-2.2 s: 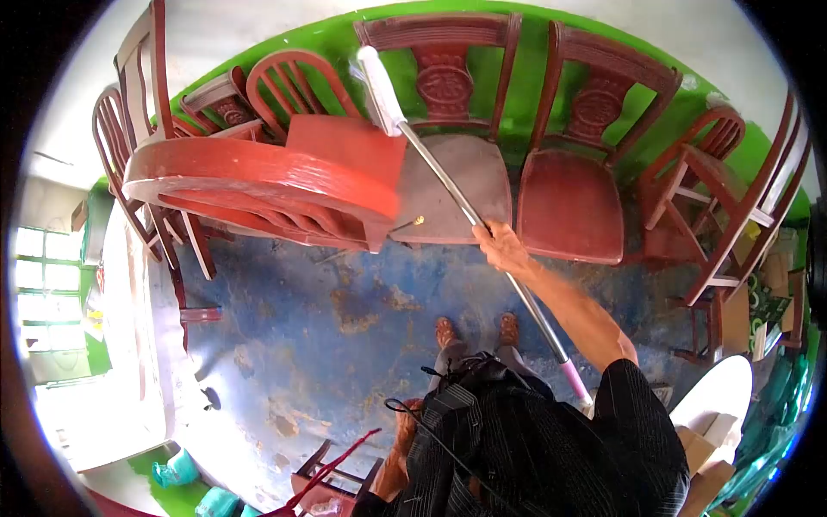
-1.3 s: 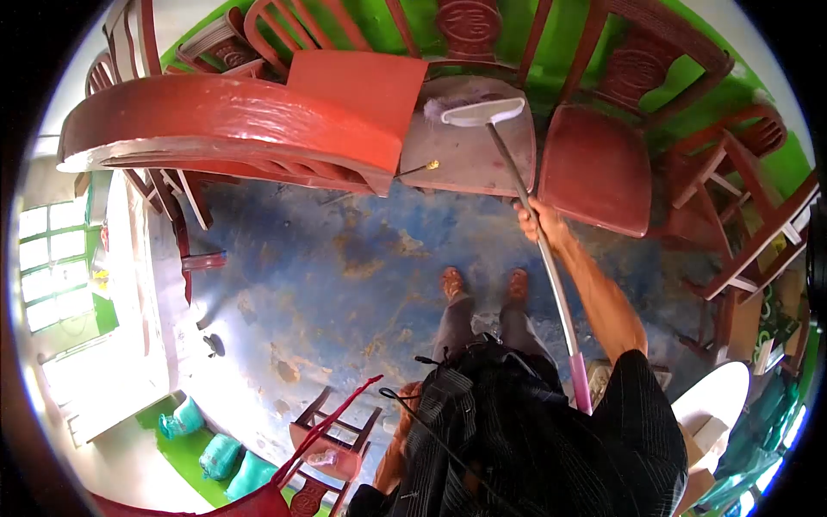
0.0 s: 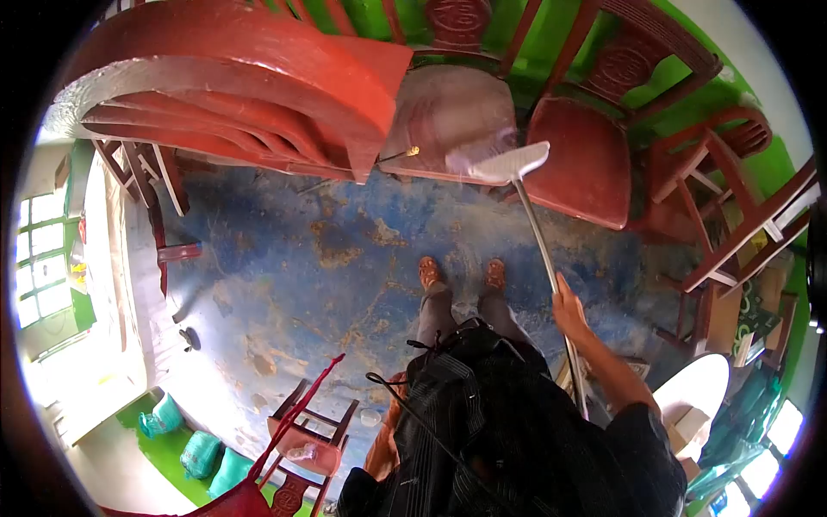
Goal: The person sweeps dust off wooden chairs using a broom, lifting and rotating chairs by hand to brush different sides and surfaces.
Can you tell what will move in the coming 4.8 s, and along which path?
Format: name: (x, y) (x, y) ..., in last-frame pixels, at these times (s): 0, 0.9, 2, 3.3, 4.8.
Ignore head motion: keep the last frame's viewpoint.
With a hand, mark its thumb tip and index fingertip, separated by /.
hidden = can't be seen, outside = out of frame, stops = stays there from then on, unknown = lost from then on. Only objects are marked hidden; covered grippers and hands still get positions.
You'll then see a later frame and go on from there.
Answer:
broom with white head and metal handle: (548, 265) (554, 248) (523, 202) (526, 173) (502, 237)
left hand: (407, 369)/(409, 371) (415, 355)/(414, 349) (476, 342)/(490, 347) (508, 365)/(511, 367) (531, 410)/(540, 400)
right hand: (555, 294)/(560, 273) (549, 203)/(557, 183) (514, 150)/(511, 159) (498, 142)/(493, 155) (476, 223)/(476, 229)

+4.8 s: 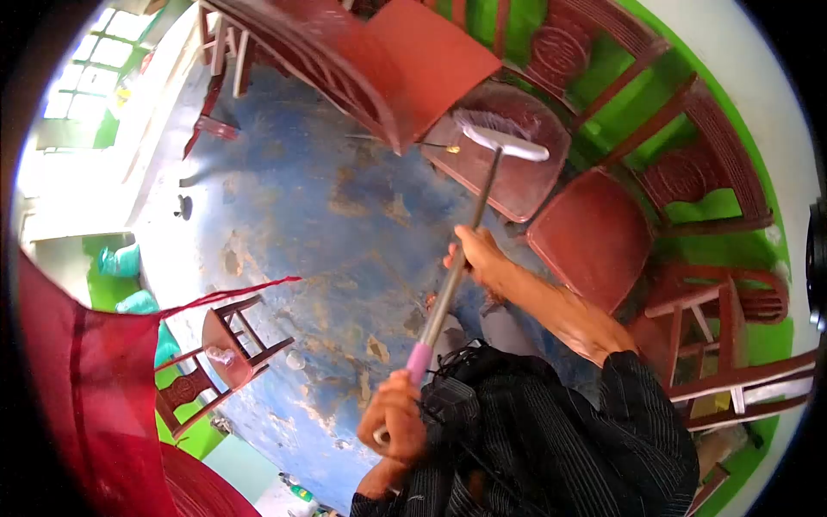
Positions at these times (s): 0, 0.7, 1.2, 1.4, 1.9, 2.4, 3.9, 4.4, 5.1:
broom with white head and metal handle: (465, 246) (559, 234) (575, 278) (524, 269) (528, 309) (548, 230) (494, 221) (513, 200) (513, 190)
red wooden chair with rounded slatted back: (381, 71) (381, 71) (385, 76) (371, 71) (354, 70) (365, 65) (364, 68) (360, 68) (347, 60)
left hand: (396, 397)/(411, 396) (406, 103)/(330, 64) (375, 20)/(368, 28) outside outside outside outside outside outside
right hand: (459, 228)/(457, 234) (557, 245)/(558, 257) (579, 324)/(580, 334) (544, 320)/(556, 317) (560, 381)/(569, 383) (545, 250)/(545, 271) (498, 250)/(508, 262) (505, 201)/(508, 222) (510, 190)/(506, 214)

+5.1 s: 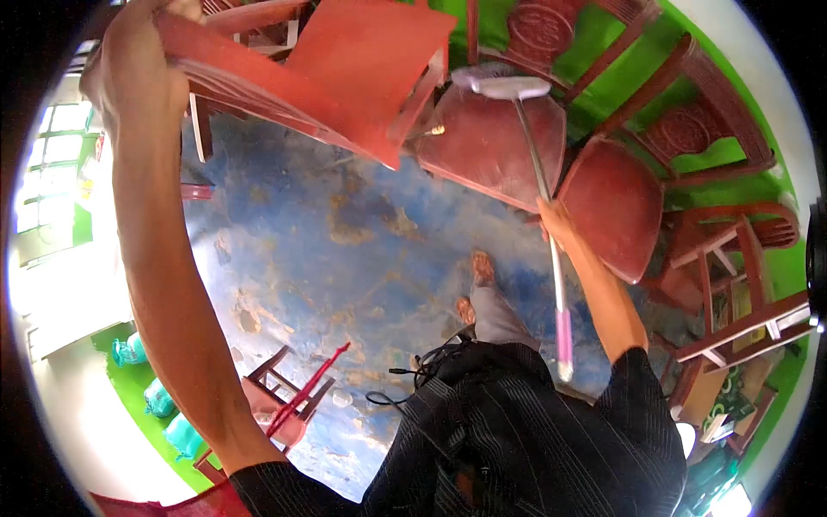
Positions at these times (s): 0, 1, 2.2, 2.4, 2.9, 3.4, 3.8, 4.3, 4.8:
broom with white head and metal handle: (544, 194) (575, 369) (546, 218) (538, 246) (528, 248) (574, 283) (584, 174) (610, 175) (609, 190)
red wooden chair with rounded slatted back: (329, 93) (300, 119) (325, 88) (326, 88) (329, 76) (319, 84) (322, 85) (324, 81) (341, 78)
right hand: (541, 195)/(542, 220) (555, 425)/(557, 428) (539, 223)/(532, 243) (534, 273)/(529, 290) (526, 264)/(526, 285) (583, 344)/(598, 325) (607, 215)/(614, 203) (639, 210)/(644, 204) (620, 216)/(628, 206)

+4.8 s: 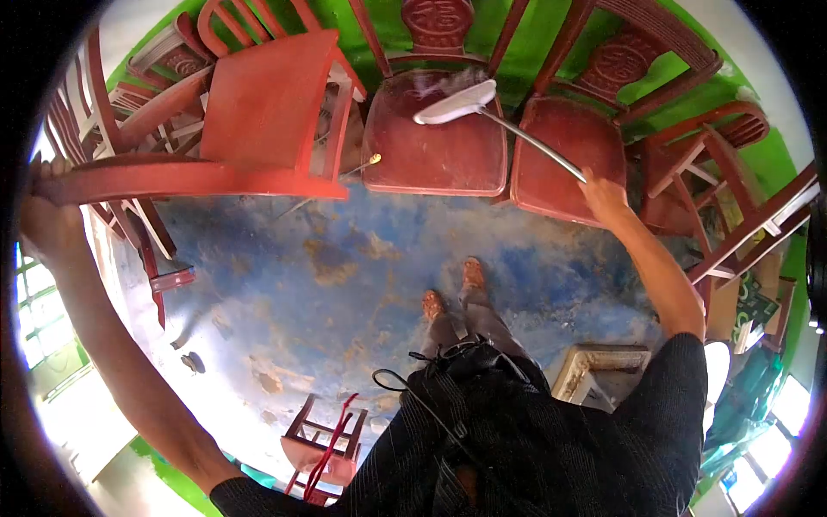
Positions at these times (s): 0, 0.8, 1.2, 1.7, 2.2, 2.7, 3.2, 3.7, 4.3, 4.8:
broom with white head and metal handle: (556, 156) (484, 244) (619, 321) (608, 237) (639, 234) (589, 330) (486, 330) (494, 328) (470, 284) (504, 283)
red wooden chair with rounded slatted back: (252, 153) (241, 168) (246, 197) (254, 165) (262, 157) (301, 169) (285, 191) (246, 186) (243, 170) (247, 158)
right hand: (575, 179)/(580, 165) (524, 272)/(521, 253) (631, 375)/(638, 362) (619, 274)/(628, 266) (644, 273)/(652, 266) (587, 373)/(596, 367) (515, 381)/(514, 375) (516, 388)/(522, 385) (503, 322)/(507, 312) (531, 324)/(533, 318)

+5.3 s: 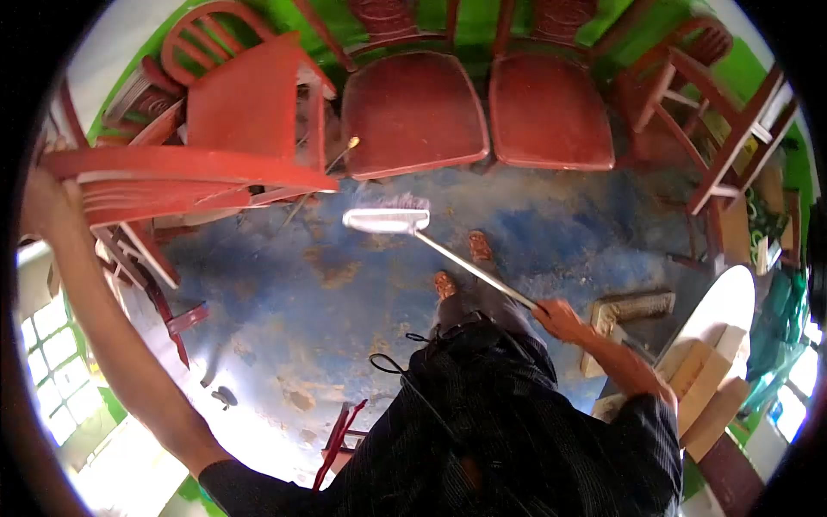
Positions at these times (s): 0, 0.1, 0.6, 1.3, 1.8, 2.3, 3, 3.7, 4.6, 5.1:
broom with white head and metal handle: (491, 280) (478, 290) (476, 175) (449, 208) (485, 179) (451, 103) (454, 113) (469, 238) (536, 339) (548, 367)
red wooden chair with rounded slatted back: (235, 149) (225, 153) (188, 195) (215, 161) (211, 164) (192, 181) (184, 176) (182, 137) (469, 500) (460, 488)
right hand: (535, 310)/(540, 313) (543, 328)/(549, 326) (504, 207)/(515, 203) (546, 260)/(551, 267) (556, 222)/(568, 218) (510, 110)/(524, 100) (520, 125)/(534, 117) (520, 295)/(535, 299) (556, 399)/(559, 404) (555, 423)/(558, 430)

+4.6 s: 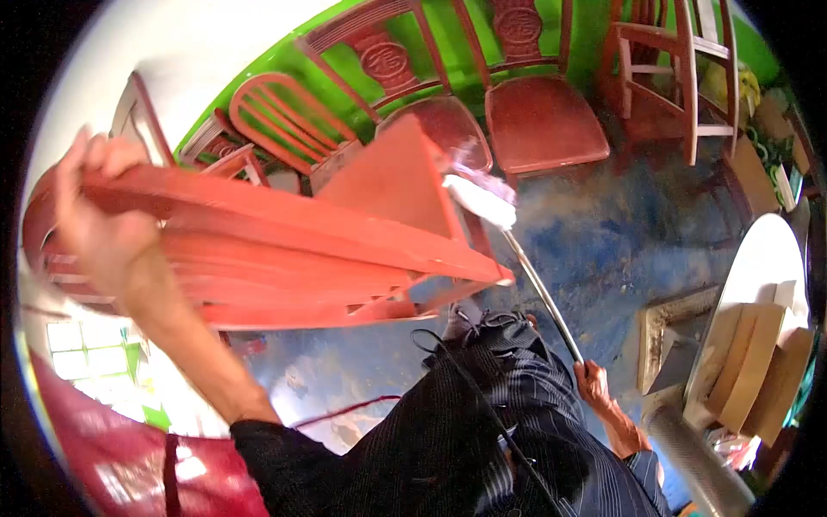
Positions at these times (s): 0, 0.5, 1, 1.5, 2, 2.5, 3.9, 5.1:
broom with white head and metal handle: (545, 300) (577, 348) (565, 378) (571, 391) (580, 362) (582, 366) (521, 438) (500, 403)
red wooden chair with rounded slatted back: (362, 239) (381, 287) (472, 284) (547, 290) (592, 316) (568, 249) (549, 228) (585, 250)
left hand: (89, 153)/(89, 157) (451, 201)/(448, 212) (580, 246)/(567, 258) (673, 280)/(656, 294) (649, 267)/(630, 213) (552, 88)/(521, 68) (548, 56)/(530, 47) (613, 70)/(611, 67)
right hand: (579, 365)/(585, 374) (593, 412)/(598, 423) (561, 432)/(560, 448) (563, 413)/(556, 427) (571, 393)/(562, 409) (569, 400)/(561, 410) (501, 479)/(487, 488) (484, 425)/(468, 432)

